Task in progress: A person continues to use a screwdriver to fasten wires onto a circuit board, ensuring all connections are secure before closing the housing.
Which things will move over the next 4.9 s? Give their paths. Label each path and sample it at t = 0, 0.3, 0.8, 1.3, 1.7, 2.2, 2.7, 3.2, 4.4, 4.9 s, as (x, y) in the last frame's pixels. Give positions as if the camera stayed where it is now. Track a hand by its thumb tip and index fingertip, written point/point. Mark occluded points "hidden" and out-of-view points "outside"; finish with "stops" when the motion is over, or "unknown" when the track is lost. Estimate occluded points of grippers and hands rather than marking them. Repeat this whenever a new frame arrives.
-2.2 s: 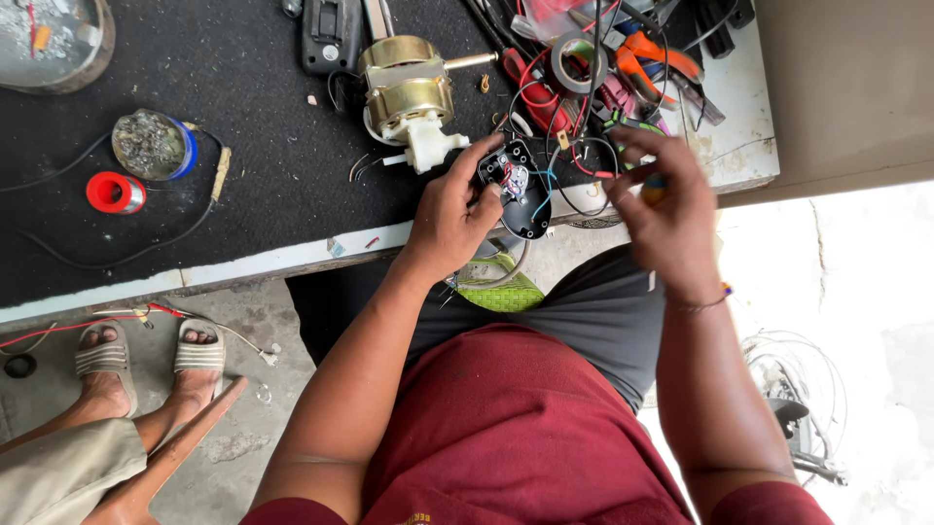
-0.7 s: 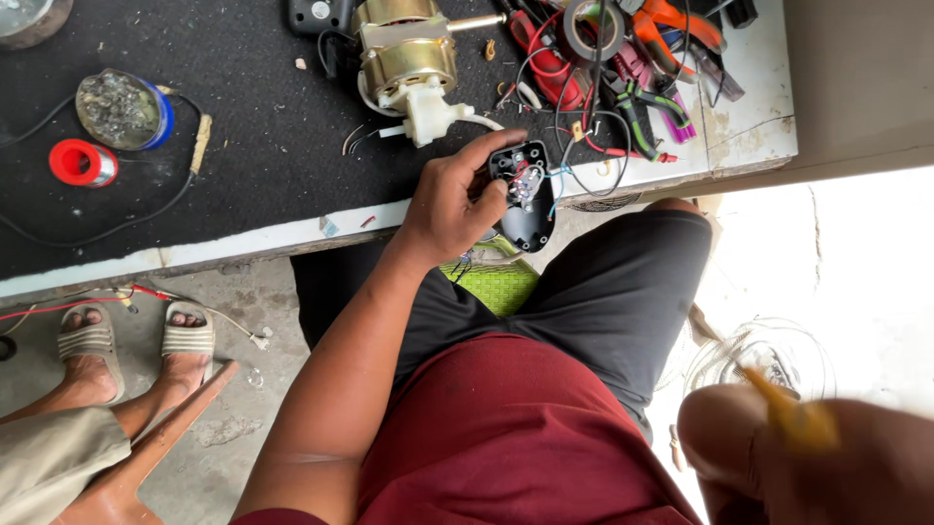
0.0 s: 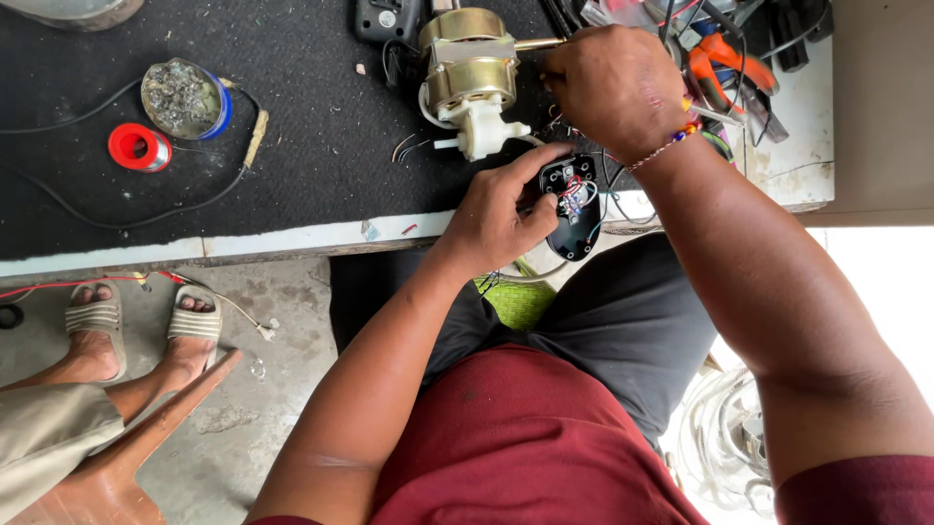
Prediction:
black plastic switch housing with wiring: (572, 204) (575, 186) (578, 171) (594, 189) (613, 180) (592, 178) (589, 180) (586, 176) stops
yellow and blue screwdriver: (692, 108) (671, 76) (665, 240) (653, 284) (674, 269) (664, 209) (678, 238) (641, 220) (631, 244) (636, 249)
small brass cable clamp: (583, 66) (598, 65) (624, 210) hidden hidden hidden (628, 202) (592, 190) (583, 195) (593, 195)
short black sleeved cable: (489, 280) (489, 280) (489, 280) (489, 280) (589, 195) (541, 230) (538, 242) (527, 240) (526, 251) (526, 251)
left hand: (547, 202)/(568, 149) (550, 186)/(561, 129) (550, 178)/(560, 110) (562, 205)/(557, 133) (570, 200)/(565, 207) (553, 203)/(556, 201) (561, 197)/(568, 193) (560, 190)/(564, 180) (578, 197)/(579, 192) (582, 196)/(583, 190)
right hand: (554, 78)/(551, 77) (616, 69)/(605, 63) (629, 218)/(629, 197) (621, 209)/(617, 223) (644, 192)/(639, 209) (618, 183)/(633, 172) (628, 208)/(625, 192) (594, 197)/(605, 178) (585, 207)/(602, 192) (608, 200)/(610, 190)

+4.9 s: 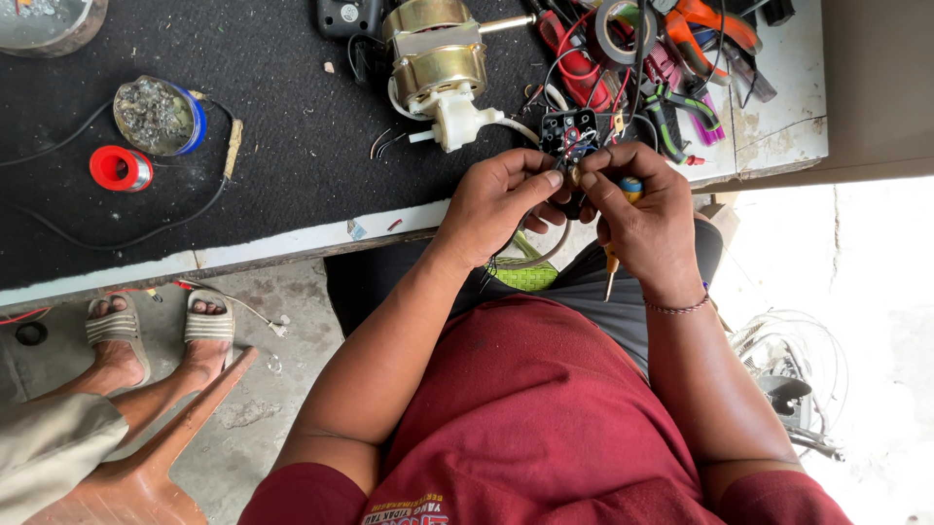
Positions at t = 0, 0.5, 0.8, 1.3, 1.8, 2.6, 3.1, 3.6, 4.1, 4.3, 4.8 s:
yellow and blue screwdriver: (620, 226) (623, 211) (622, 206) stops
right hand: (589, 178)/(591, 169) (570, 181)/(580, 166) (565, 183)/(576, 165) (567, 183)/(575, 167) (564, 185)/(580, 169) (566, 188)/(583, 178) (570, 185)/(586, 166) (570, 183)/(583, 171) (579, 175)/(594, 166) (572, 178)/(595, 168) (569, 174)/(597, 166)

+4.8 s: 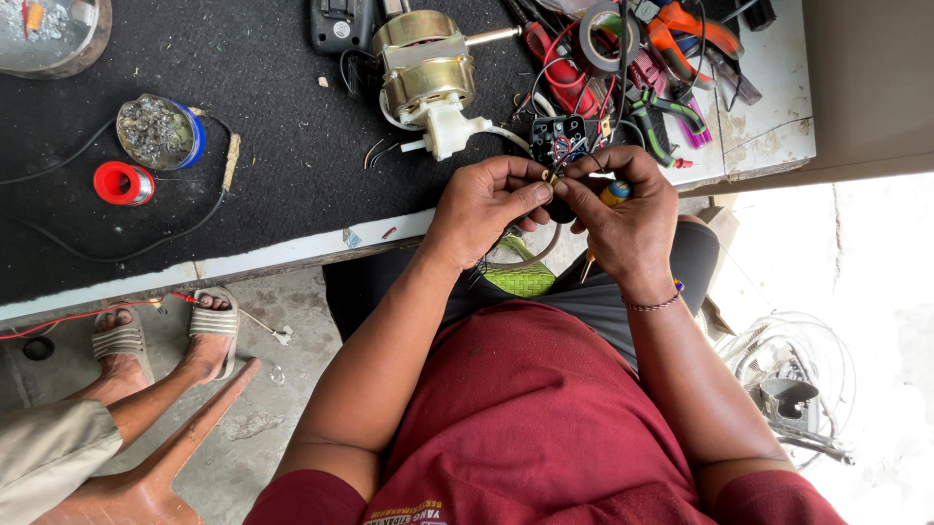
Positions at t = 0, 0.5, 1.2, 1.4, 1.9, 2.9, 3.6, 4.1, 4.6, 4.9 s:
short black sleeved cable: (505, 233) (509, 230) (524, 212) (528, 206) (541, 191) (542, 199) (522, 217) (507, 237) stops
left hand: (553, 188)/(551, 174) (545, 185)/(548, 170) (555, 170)/(551, 171) (548, 165)/(555, 156) (523, 152)/(533, 126) (544, 177)/(545, 136) (538, 166)/(559, 125) (545, 193)/(552, 129) (553, 183)/(550, 130) (555, 181)/(554, 130)
right hand: (559, 179)/(586, 170) (566, 179)/(553, 151) (564, 177)/(559, 153) (566, 175)/(560, 156) (568, 175)/(567, 157) (567, 180)/(566, 163) (567, 184)/(563, 168) (569, 180)/(560, 165) stops

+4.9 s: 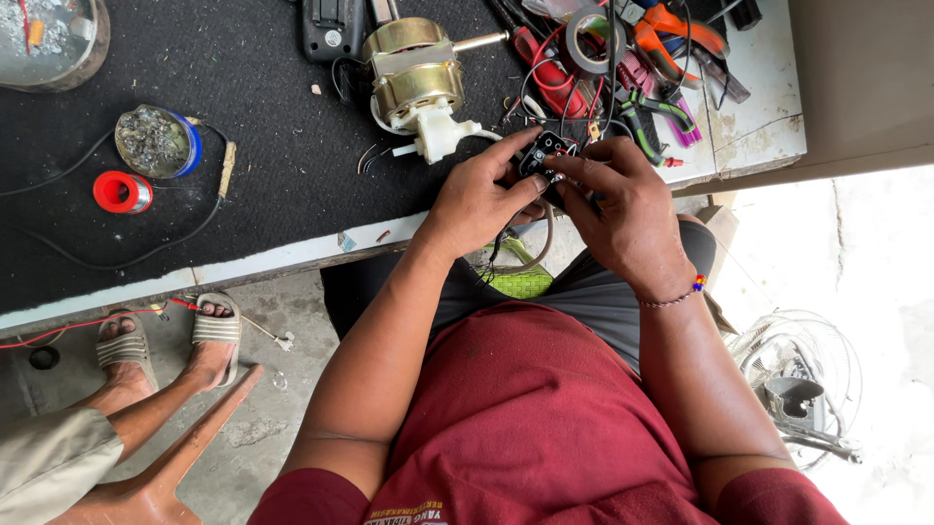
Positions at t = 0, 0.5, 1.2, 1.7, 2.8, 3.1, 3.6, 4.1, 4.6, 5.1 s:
black plastic switch housing with wiring: (549, 162) (549, 162) (553, 163) (552, 166) (543, 136) (546, 139) (544, 144) (542, 158) (561, 155) (562, 155)
yellow and blue screwdriver: hidden hidden hidden hidden (596, 222) (608, 218) (612, 220) (616, 217) stops
small brass cable clamp: (552, 176) (550, 180) (553, 185) hidden (538, 164) (542, 168) (545, 176) stops
short black sleeved cable: (499, 238) (527, 210) (530, 223) (530, 242) (558, 195) (567, 192) (567, 192) (570, 195) (575, 190) (567, 186)
left hand: (544, 182)/(542, 132) (537, 170)/(534, 135) (530, 179)/(520, 127) (555, 198)/(530, 137) (528, 171)/(496, 132) (531, 167)/(502, 133) (528, 172)/(510, 126) (510, 204)/(489, 145) (535, 154)/(538, 171) (543, 165)/(543, 168)
right hand: (562, 181)/(549, 159) (568, 172)/(558, 162) (570, 175)/(555, 165) (573, 174)/(556, 169) (561, 207)/(569, 189) (570, 195)/(570, 180) (571, 195)/(572, 182) (573, 196)/(574, 185) (577, 196)/(578, 181) (573, 188)/(574, 178)

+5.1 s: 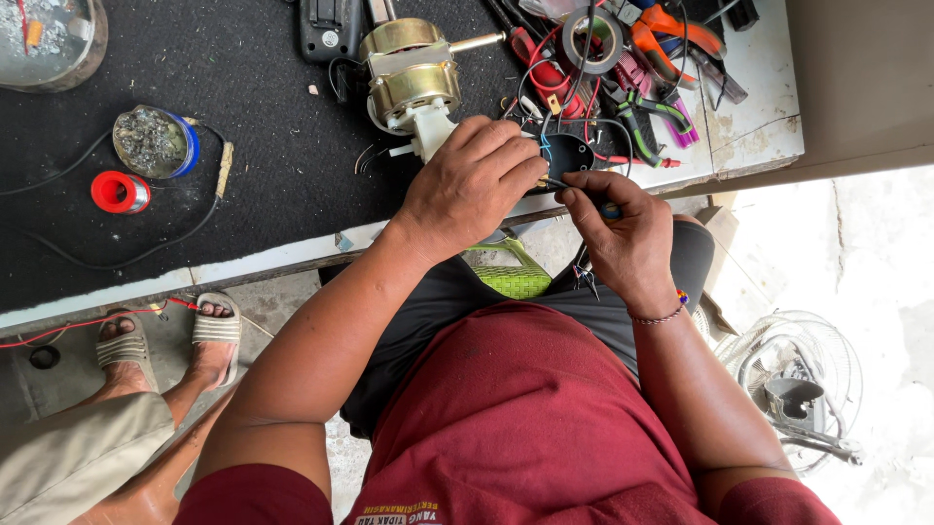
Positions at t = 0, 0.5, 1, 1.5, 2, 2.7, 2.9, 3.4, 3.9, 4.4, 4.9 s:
black plastic switch housing with wiring: (558, 156) (555, 161) (556, 162) (557, 163) (554, 162) (553, 165) (552, 165) (538, 172) (539, 163) (557, 158) (557, 161)
small brass cable clamp: (544, 181) (539, 187) (540, 192) (541, 194) (543, 197) (544, 194) (544, 193) (545, 191) (553, 187) (562, 185) (563, 191)
short black sleeved cable: (563, 187) (561, 193) (573, 259) (574, 262) (578, 261) (581, 260) (583, 261) (576, 210) (575, 202) (583, 199) (589, 204)
left hand: (538, 166)/(539, 169) (539, 172)/(535, 173) (538, 169)/(533, 178) (540, 172)/(533, 181) (545, 186)/(540, 188) (548, 192)/(548, 190) (545, 194)/(549, 194) (527, 203)/(539, 167) (492, 200)/(497, 146) (524, 205)/(515, 139) (554, 219)/(521, 133)

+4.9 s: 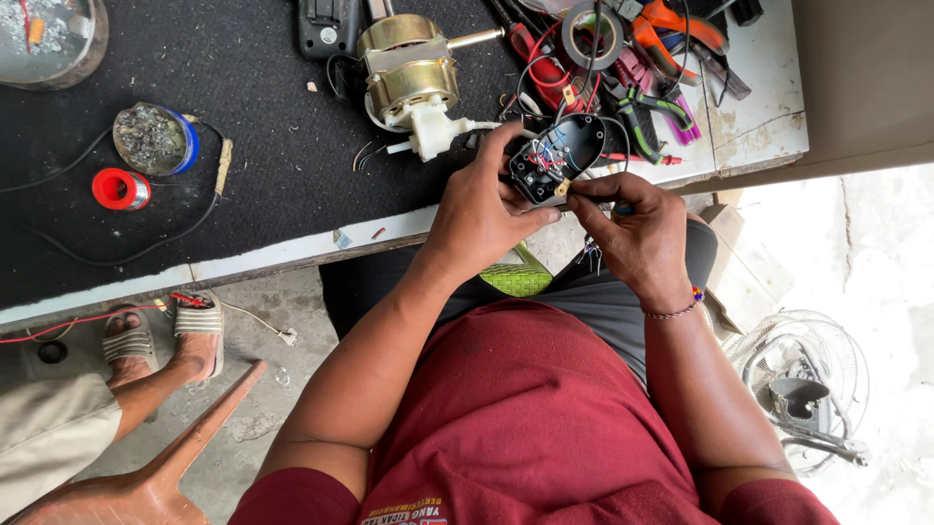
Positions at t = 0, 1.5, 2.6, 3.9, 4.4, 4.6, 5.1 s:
left hand: (553, 216)/(520, 129) (551, 186)/(550, 124) (553, 210)/(546, 126) stops

